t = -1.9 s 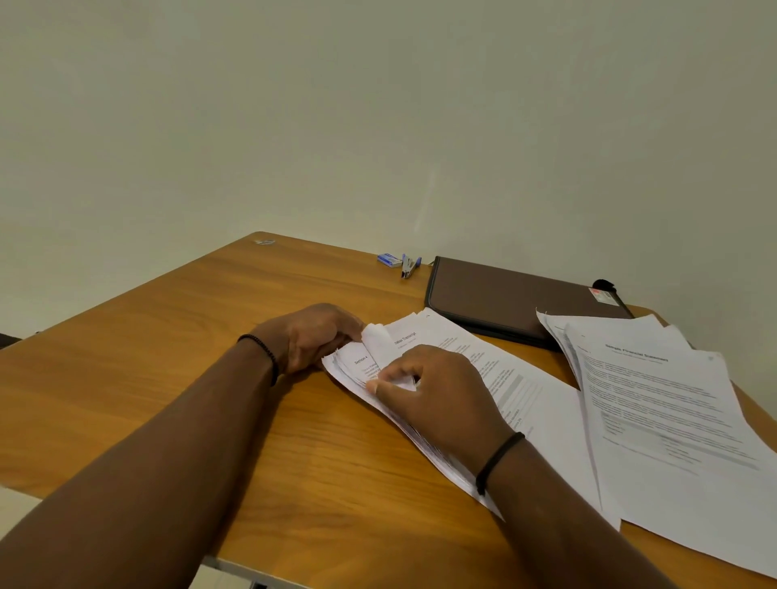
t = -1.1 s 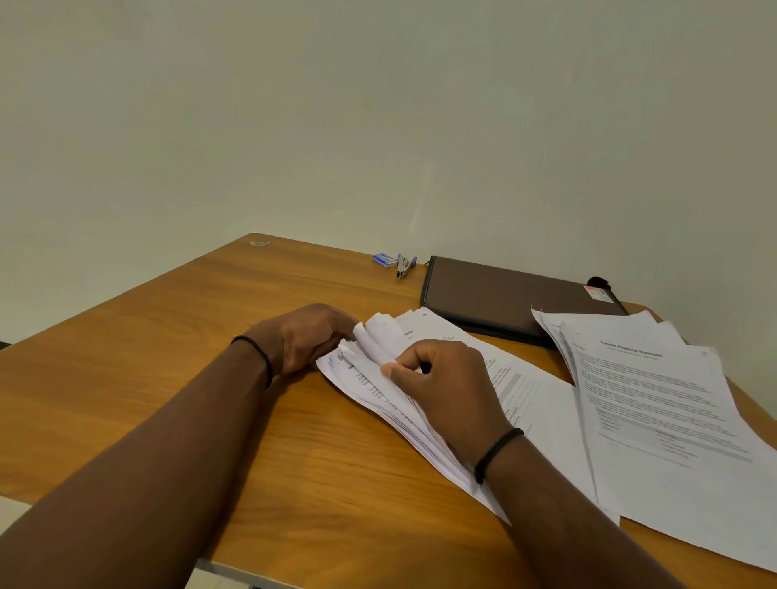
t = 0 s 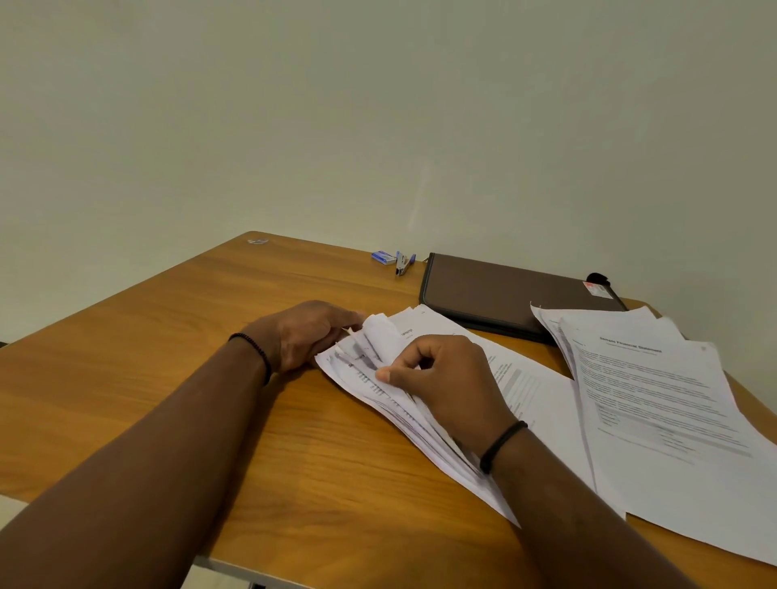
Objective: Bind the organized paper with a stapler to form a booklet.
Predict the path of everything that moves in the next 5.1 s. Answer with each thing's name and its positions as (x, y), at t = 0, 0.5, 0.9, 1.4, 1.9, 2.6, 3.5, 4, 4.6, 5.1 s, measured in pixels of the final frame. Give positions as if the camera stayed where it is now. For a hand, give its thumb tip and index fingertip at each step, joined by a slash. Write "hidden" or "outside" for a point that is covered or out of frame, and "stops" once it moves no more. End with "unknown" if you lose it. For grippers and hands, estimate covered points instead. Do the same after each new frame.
thick stack of printed papers: (495, 404) (497, 404) (498, 408) (500, 409) (504, 410) (504, 409) (506, 407) (510, 415) (514, 417) (508, 408)
single printed sheet: hidden hidden hidden hidden hidden hidden hidden hidden (395, 393) (377, 328)
left hand: (361, 317)/(368, 338) (358, 336)/(371, 345) (353, 336)/(368, 339) (355, 342)/(373, 348) (355, 347)/(374, 347) (358, 345)/(378, 344) (359, 336)/(377, 327) (359, 348)/(380, 323) (390, 321)/(376, 370) (335, 288)/(331, 302)
right hand: (376, 364)/(391, 373) (370, 367)/(369, 365) (377, 362)/(396, 372) (400, 355)/(415, 326) (407, 348)/(422, 328) (378, 362)/(390, 372) (369, 368)/(374, 357) (386, 353)/(412, 379) (423, 334)/(415, 345) (393, 371)/(400, 365)

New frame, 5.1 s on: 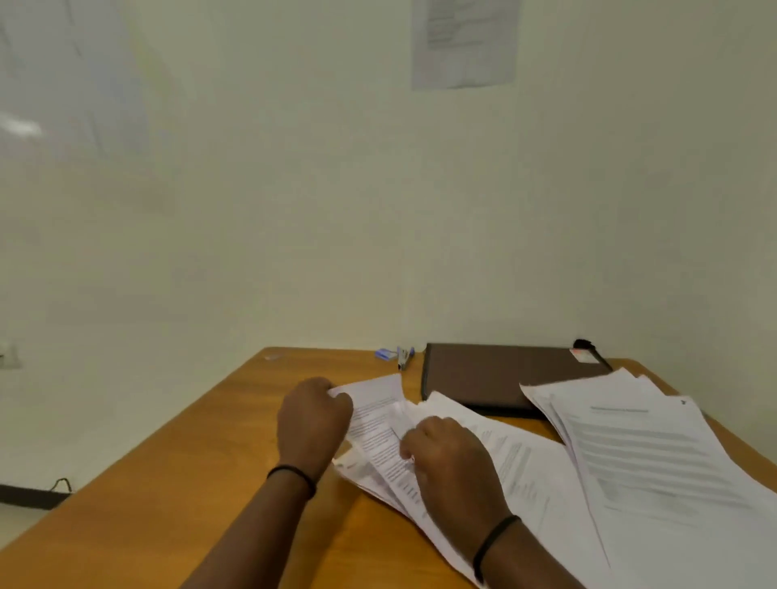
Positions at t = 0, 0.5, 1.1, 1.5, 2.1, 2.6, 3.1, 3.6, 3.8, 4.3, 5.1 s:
thick stack of printed papers: (510, 488) (407, 459) stops
thin stack of papers with title page: (656, 486) (656, 486) (656, 486) (698, 498) (677, 469) (511, 466) (624, 476) (647, 501) (649, 504) (636, 488) outside
single printed sheet: (376, 431) (377, 292) (497, 447) (481, 490) (482, 485) hidden hidden hidden hidden hidden hidden
few printed sheets: hidden hidden hidden hidden hidden (750, 503) (636, 496) (558, 492) (557, 483) (537, 336) (346, 334)
left hand: (337, 401)/(335, 415) (286, 228)/(292, 224) (424, 379)/(421, 372) (432, 429)/(436, 426) (425, 414)/(437, 420) (465, 430)/(471, 420) (511, 396)/(524, 429) (549, 406)/(551, 430) (544, 409)/(547, 416) (449, 282)/(443, 318) (268, 258)/(297, 275)
right hand: (396, 469)/(400, 463) (416, 336)/(475, 289) (592, 369)/(619, 417) (572, 472)/(600, 473) (558, 421)/(576, 449) (540, 441)/(536, 450) (701, 436)/(699, 436) (699, 465)/(699, 464) (703, 464)/(704, 465) (678, 431)/(707, 412) (469, 292)/(492, 324)

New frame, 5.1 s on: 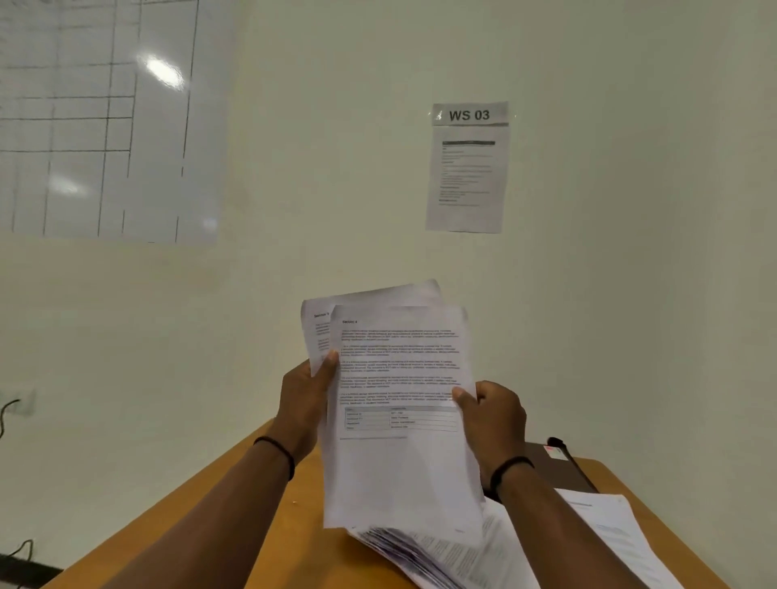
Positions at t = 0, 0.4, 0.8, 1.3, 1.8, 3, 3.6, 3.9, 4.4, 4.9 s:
thick stack of printed papers: (461, 556) (461, 556) (461, 556) (461, 556) (461, 556) (461, 556) (461, 556) (404, 512) (381, 498) (277, 492)
thin stack of papers with title page: (619, 534) (619, 534) (619, 534) (619, 534) (631, 576) (477, 450) (501, 473) (491, 529) (450, 550) (330, 538)
few printed sheets: (395, 407) (359, 384) (392, 427) (454, 511) (449, 551) hidden hidden hidden hidden hidden
left hand: (337, 352)/(350, 364) (304, 324)/(313, 320) (370, 357)/(372, 364) (401, 434)/(380, 421) (401, 504)/(399, 506) (428, 394)/(432, 394) (455, 436)/(454, 466) (392, 514)/(343, 518) (376, 522)/(365, 517) (266, 506)/(251, 495)
right hand: (462, 388)/(476, 411) (554, 417)/(541, 433) (494, 393)/(486, 398) (537, 452)/(534, 475) (535, 561)/(552, 548) (504, 411)/(521, 413) (528, 479)/(540, 469) (519, 528)/(519, 510) (477, 541)/(473, 523) (352, 522)/(351, 506)

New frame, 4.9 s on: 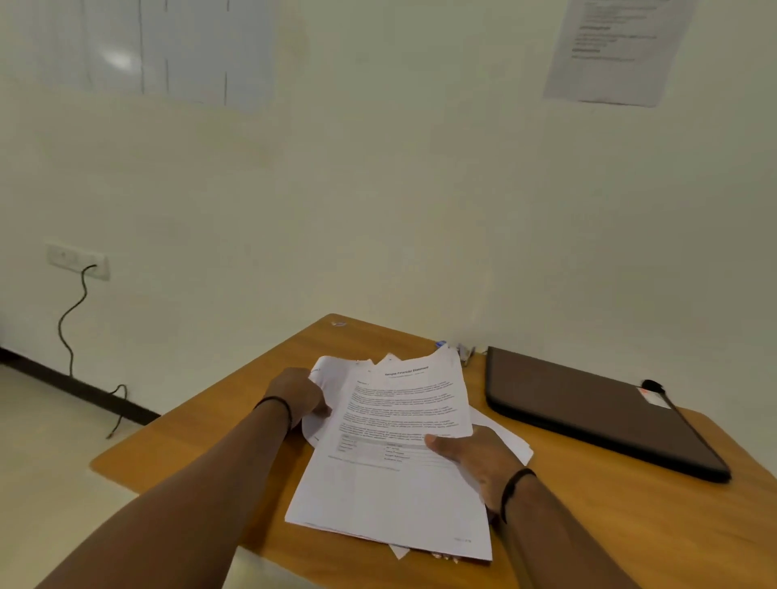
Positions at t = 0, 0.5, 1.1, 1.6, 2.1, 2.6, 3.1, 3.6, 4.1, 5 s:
thick stack of printed papers: (338, 395) (396, 456) (396, 456) (396, 456) (396, 456) (413, 442) (430, 438) (492, 450) (497, 454) (503, 459)
thin stack of papers with title page: (395, 452) (463, 400) (750, 473) outside outside (716, 535) stops
left hand: (328, 409)/(311, 394) (443, 341)/(425, 351) (736, 459)/(724, 446) (670, 527)/(690, 558) (669, 505)/(639, 517) (383, 399)/(338, 385) (378, 401)/(378, 394) (410, 374)/(426, 377) (411, 376)/(425, 378) (404, 372)/(425, 379)
right hand: (425, 445)/(424, 427) (498, 401)/(498, 381) outside outside outside (512, 445)/(513, 455) (449, 411)/(452, 410) (432, 381)/(437, 385) (443, 392)/(448, 409) (450, 389)/(450, 393)

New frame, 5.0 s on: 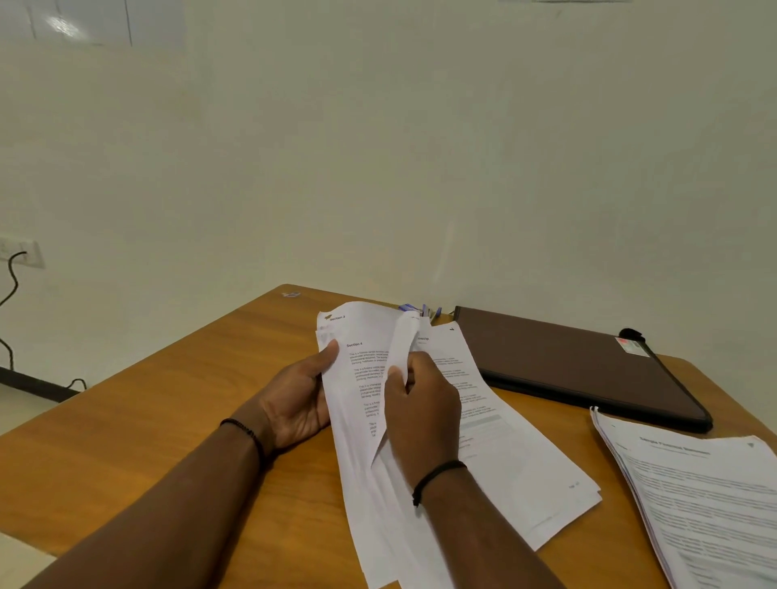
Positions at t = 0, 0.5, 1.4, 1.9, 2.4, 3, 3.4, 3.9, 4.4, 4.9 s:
thick stack of printed papers: (455, 443) (454, 451) (458, 449) (463, 443) (449, 431) (443, 438) (438, 431) (432, 424) (437, 426) (445, 434)
left hand: (341, 348)/(369, 353) (333, 347)/(369, 357) (347, 351)/(375, 357) (347, 359)/(372, 360) (350, 360)/(362, 362) (347, 379)/(365, 355) (347, 360)/(363, 355) (348, 364)/(360, 358) (325, 345)/(358, 351) (330, 348)/(362, 353)
right hand: (394, 363)/(395, 369) (341, 377)/(375, 356) (352, 376)/(377, 357) (343, 381)/(372, 361) (371, 363)/(374, 389) (366, 361)/(370, 386) (364, 361)/(362, 381) (368, 364)/(364, 355) (383, 367)/(377, 338) (369, 373)/(369, 392)

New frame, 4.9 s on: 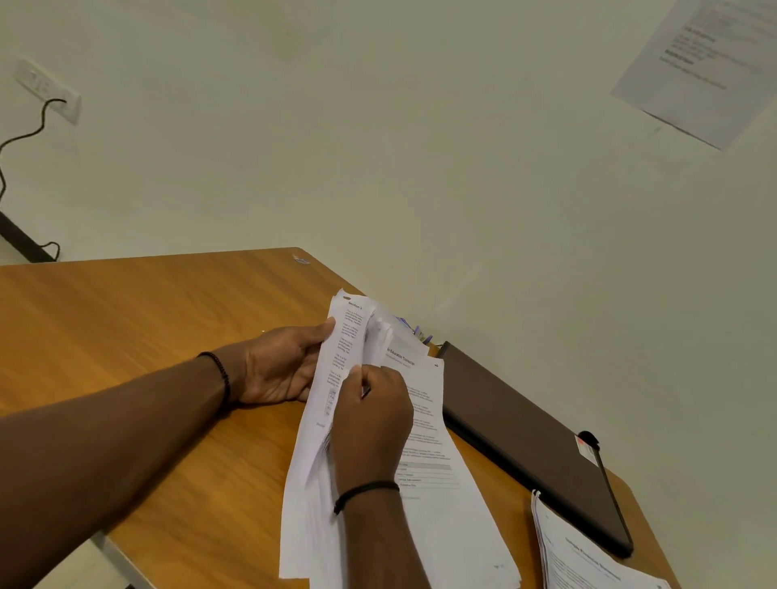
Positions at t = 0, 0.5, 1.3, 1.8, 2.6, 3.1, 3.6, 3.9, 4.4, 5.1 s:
thick stack of printed papers: (407, 455) (413, 455) (418, 459) (417, 462) (418, 470) (422, 475) (442, 483) (376, 458) stops
small bunch of printed sheets: hidden hidden hidden hidden hidden (329, 398) (351, 308) (358, 243) (370, 391) (467, 458)
left hand: (330, 325)/(356, 344) (344, 344)/(361, 357) (337, 351)/(352, 354) (339, 353)/(354, 355) (333, 343)/(332, 333) (329, 360)/(315, 367) (325, 228)/(306, 253) (309, 114)/(272, 149) (287, 240)/(265, 278) (461, 358)/(409, 375)
right hand: (357, 366)/(349, 384) (373, 368)/(398, 343) (358, 366)/(362, 375) (358, 366)/(352, 378) (356, 358)/(353, 381) (357, 386)/(357, 384) (351, 376)/(381, 350) (424, 259)/(460, 267) (480, 378)/(474, 414) (574, 448)/(560, 470)

